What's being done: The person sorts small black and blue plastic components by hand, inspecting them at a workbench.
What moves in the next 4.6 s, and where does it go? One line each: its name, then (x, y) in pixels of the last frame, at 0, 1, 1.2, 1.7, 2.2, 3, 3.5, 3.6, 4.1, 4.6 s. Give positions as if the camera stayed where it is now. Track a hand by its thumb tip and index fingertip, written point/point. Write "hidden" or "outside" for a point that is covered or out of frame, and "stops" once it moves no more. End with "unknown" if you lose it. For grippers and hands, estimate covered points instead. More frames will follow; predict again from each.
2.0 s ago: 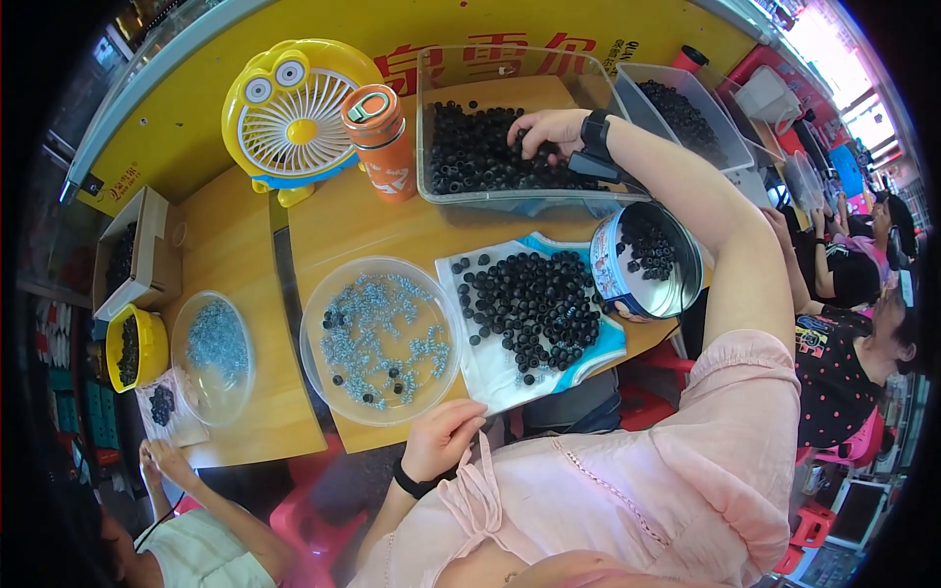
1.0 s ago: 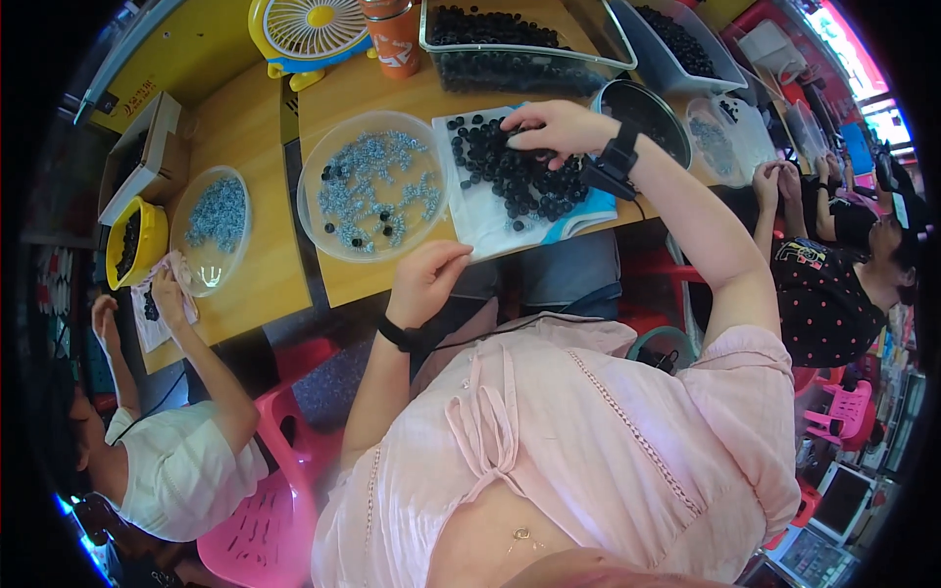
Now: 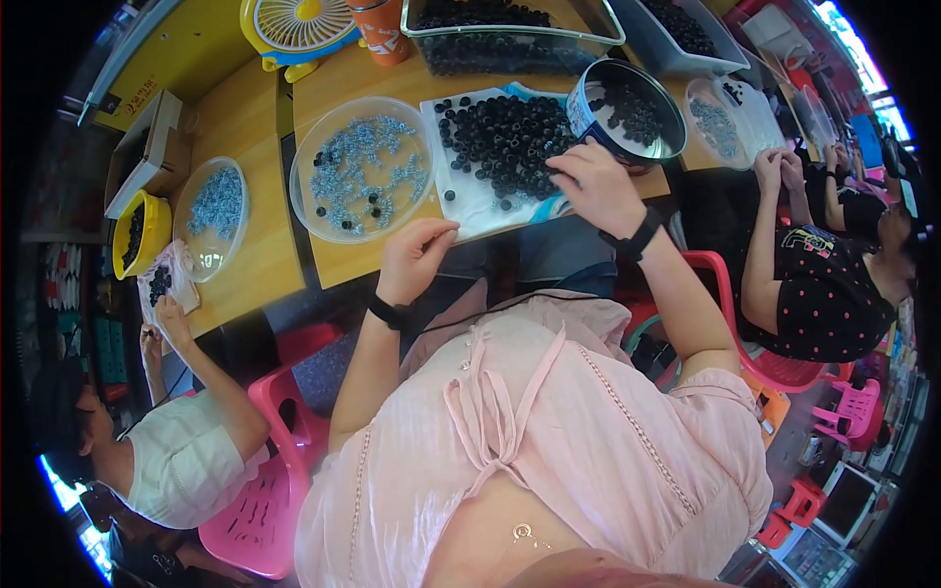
small black plastic cap: hidden (488, 215) (483, 224) (477, 230) (474, 229) (473, 261) (457, 234) (452, 231) (442, 219) (442, 227)
left hand: (451, 238)/(453, 229) (488, 226)/(487, 209) (482, 234)/(481, 220) (478, 239)/(474, 226) (476, 238)/(473, 223) (463, 262)/(476, 255) (452, 242)/(460, 224) (448, 240)/(456, 222) (428, 227)/(443, 208) (430, 230)/(446, 224)
right hand: (561, 174)/(557, 165) (512, 195)/(513, 181) (594, 150)/(599, 132) (614, 156)/(608, 144) (626, 166)/(620, 154) (485, 262)/(474, 250) (486, 192)/(478, 190) (481, 193)/(474, 188) (463, 213)/(459, 208) (456, 227)/(451, 219)

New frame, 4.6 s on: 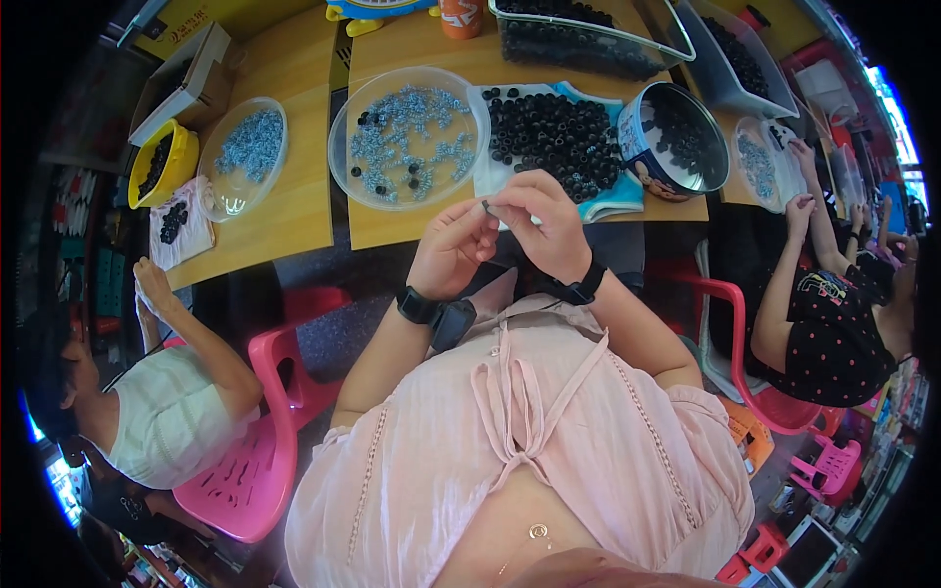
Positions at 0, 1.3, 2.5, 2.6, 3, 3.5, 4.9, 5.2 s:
small black plastic cap: (487, 206) (485, 201) (507, 206) (507, 207) (509, 207) (512, 201) (526, 210) hidden
left hand: (474, 207)/(490, 205) (478, 208)/(488, 193) (507, 220)/(510, 192) (509, 221)/(511, 193) (509, 219)/(514, 193) (511, 213)/(516, 189) (526, 222)/(531, 196) (494, 215)/(484, 180)
right hand: (501, 208)/(500, 199) (535, 120)/(527, 118) (524, 217)/(521, 200) (526, 216)/(523, 197) (527, 215)/(523, 202) (533, 208)/(527, 190) (546, 202)/(538, 202) (654, 140)/(666, 122)

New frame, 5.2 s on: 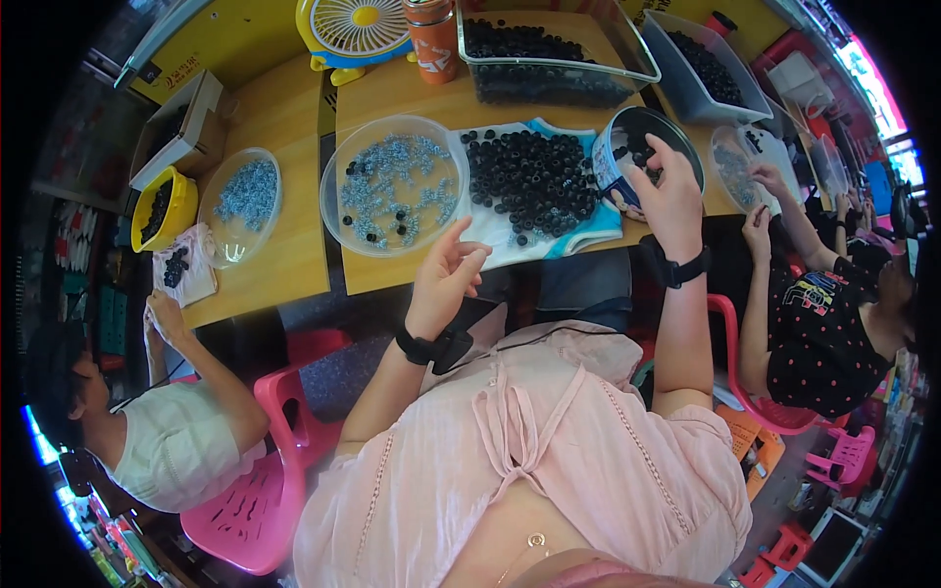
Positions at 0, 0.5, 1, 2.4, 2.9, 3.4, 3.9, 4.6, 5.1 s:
small black plastic cap: hidden hidden hidden hidden (503, 212) (474, 260) (449, 261) (447, 248) (492, 251)
small light blue insert: hidden hidden hidden hidden hidden hidden hidden (457, 240) (509, 243)
left hand: (480, 255)/(469, 221) (448, 254)/(437, 225) (459, 255)/(460, 235) (484, 250)/(487, 238) (482, 244)/(489, 235) (467, 262)/(481, 257) (441, 265)/(451, 248) (436, 253)/(446, 235) (481, 260)/(494, 235)
right hand: (627, 167)/(638, 148) (472, 134)/(466, 130) (491, 139)/(482, 136) (530, 191)/(527, 187) (516, 214)/(511, 207) (483, 256)/(464, 246) (422, 185)/(416, 185) (461, 244)/(453, 232) (519, 253)/(514, 240)

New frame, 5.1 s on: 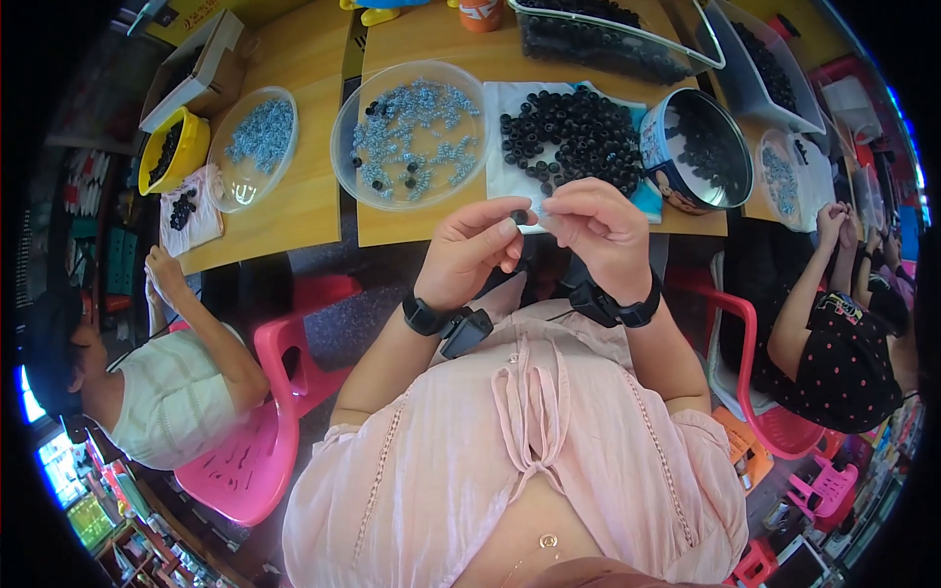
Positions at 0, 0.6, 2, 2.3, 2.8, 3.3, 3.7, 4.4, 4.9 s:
small black plastic cap: (519, 216) (520, 235) (501, 229) (506, 232) (500, 234) (500, 234) (540, 196) (562, 169) (550, 180)
small black plastic cap: hidden hidden hidden hidden hidden hidden (556, 160) (568, 161) (574, 165)
left hand: (506, 224)/(524, 199) (506, 231)/(527, 215) (493, 234)/(505, 223) (498, 237)/(510, 226) (494, 238)/(504, 226) (494, 238)/(504, 224) (534, 203)/(544, 189) (551, 169)/(564, 157) (534, 174)/(557, 170)
right hand: (549, 223)/(547, 208) (538, 242)/(531, 224) (585, 176)/(582, 172) (572, 181)/(572, 178) (571, 180)/(575, 177) (571, 180)/(568, 172) (567, 166)/(563, 155) (571, 160)/(566, 160) (571, 184)/(566, 169)

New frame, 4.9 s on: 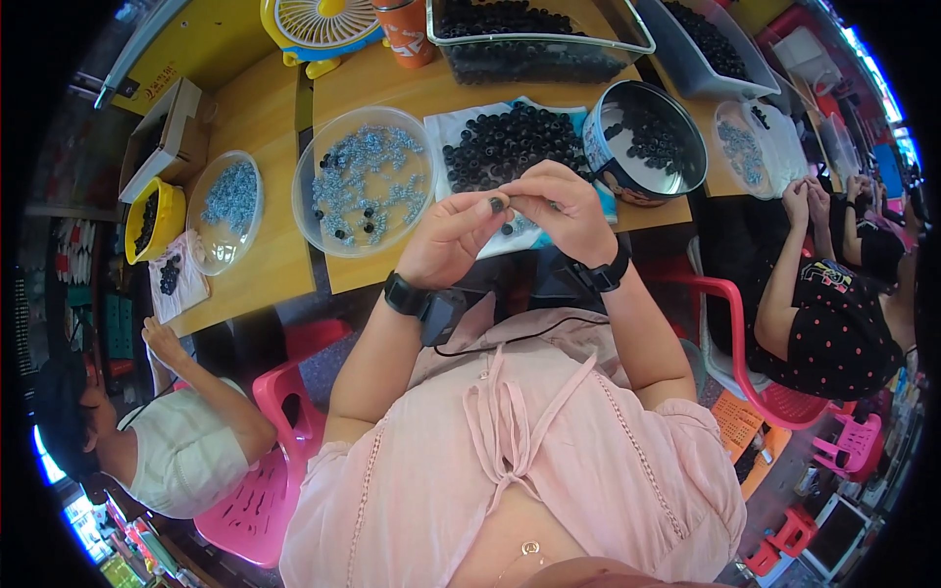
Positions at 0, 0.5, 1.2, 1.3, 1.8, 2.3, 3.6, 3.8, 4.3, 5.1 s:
small black plastic cap: (496, 204) (506, 185) (510, 203) (505, 205) (495, 207) (502, 226) (497, 262) (493, 269) hidden hidden
small black plastic cap: (519, 184) (525, 187) (528, 197) (525, 195) (508, 198) (513, 224) (503, 261) (499, 268) hidden hidden
left hand: (479, 201)/(501, 193) (499, 193)/(503, 175) (508, 215)/(508, 192) (506, 218)/(511, 198) (485, 214)/(499, 198) (500, 241)/(496, 213) (491, 273)/(498, 245) (491, 277)/(498, 251) (478, 252)/(477, 225) (468, 239)/(468, 226)
right hand: (517, 204)/(508, 191) (537, 187)/(526, 175) (541, 201)/(533, 193) (533, 205)/(530, 195) (522, 211)/(517, 195) (524, 232)/(522, 212) (512, 261)/(494, 247) (508, 268)/(496, 264) (612, 156)/(616, 139) (555, 128)/(551, 127)

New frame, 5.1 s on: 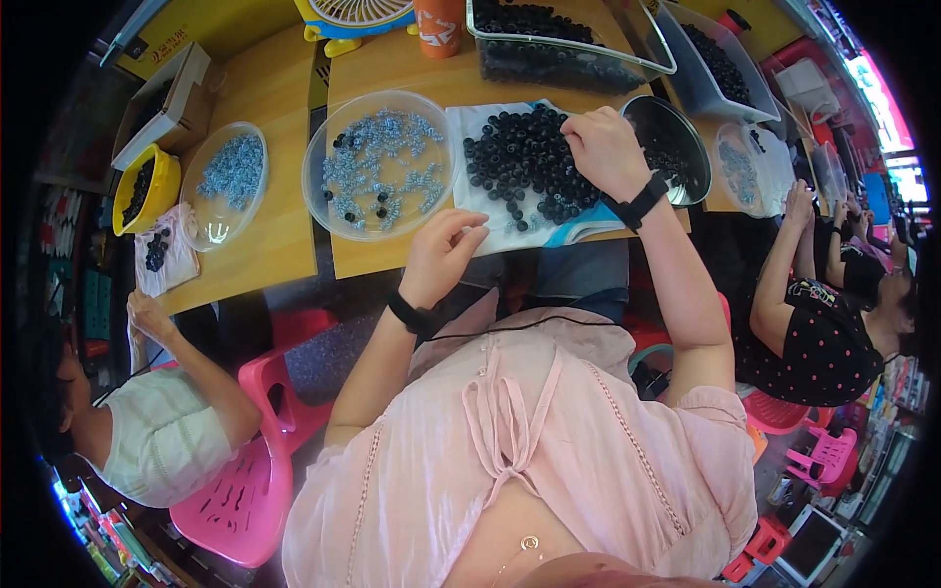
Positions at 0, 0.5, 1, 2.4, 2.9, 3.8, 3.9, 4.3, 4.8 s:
small black plastic cap: hidden hidden (539, 175) (444, 223) (434, 235) (413, 225) (413, 223) (410, 218) (428, 241)
small light blue insert: hidden hidden hidden hidden hidden (406, 143) (409, 150) (410, 213) hidden
left hand: (482, 233)/(481, 220) (482, 235)/(481, 226) (484, 222)/(485, 207) (436, 227)/(447, 210) (423, 238)/(433, 221) (408, 236)/(414, 214) (407, 232)/(413, 209) (396, 229)/(409, 204) (427, 248)/(437, 225)
right hand: (574, 134)/(570, 132) (545, 154)/(545, 150) (545, 178)/(546, 170) (492, 214)/(486, 210) (404, 154)/(404, 153) (411, 139)/(415, 136) (415, 151)/(416, 145) (424, 217)/(420, 208) (440, 241)/(431, 231)

